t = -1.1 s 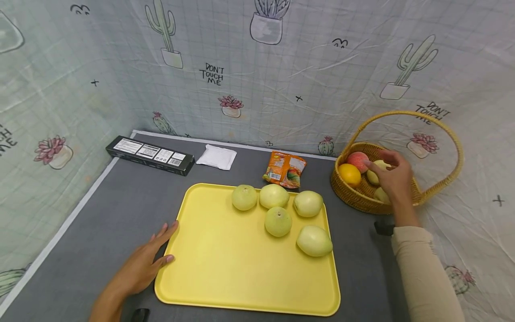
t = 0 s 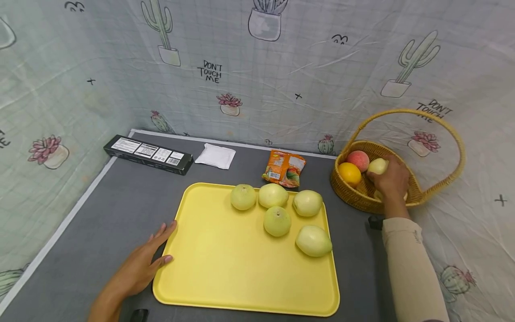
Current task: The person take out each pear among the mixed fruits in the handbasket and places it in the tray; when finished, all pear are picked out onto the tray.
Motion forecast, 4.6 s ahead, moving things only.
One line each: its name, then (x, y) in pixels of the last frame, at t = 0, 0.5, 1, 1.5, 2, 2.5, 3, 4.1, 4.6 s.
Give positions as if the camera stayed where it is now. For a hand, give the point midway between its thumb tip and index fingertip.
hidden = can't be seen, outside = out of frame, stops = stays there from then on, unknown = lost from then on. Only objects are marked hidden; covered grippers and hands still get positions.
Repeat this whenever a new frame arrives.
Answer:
pale yellow-green pear: (378, 169) (382, 158) (379, 153) (337, 160) (291, 184) (252, 210) (238, 219) (247, 223) (248, 224)
right hand: (378, 163) (382, 153) (377, 149) (336, 160) (288, 187) (248, 214) (232, 223) (247, 222) (293, 191)

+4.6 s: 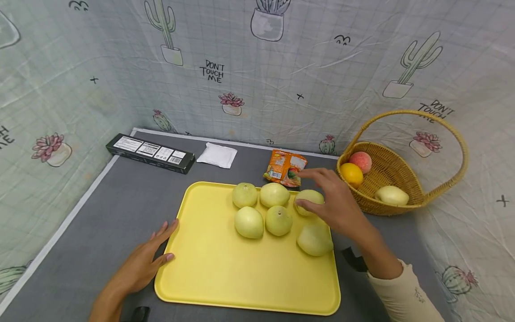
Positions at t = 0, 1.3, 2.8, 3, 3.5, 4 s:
pale yellow-green pear: (392, 196) (391, 196) (346, 177) (327, 181) (274, 197) (229, 210)
right hand: (295, 190) (387, 183) (341, 173) (322, 178) (267, 197) (218, 211)

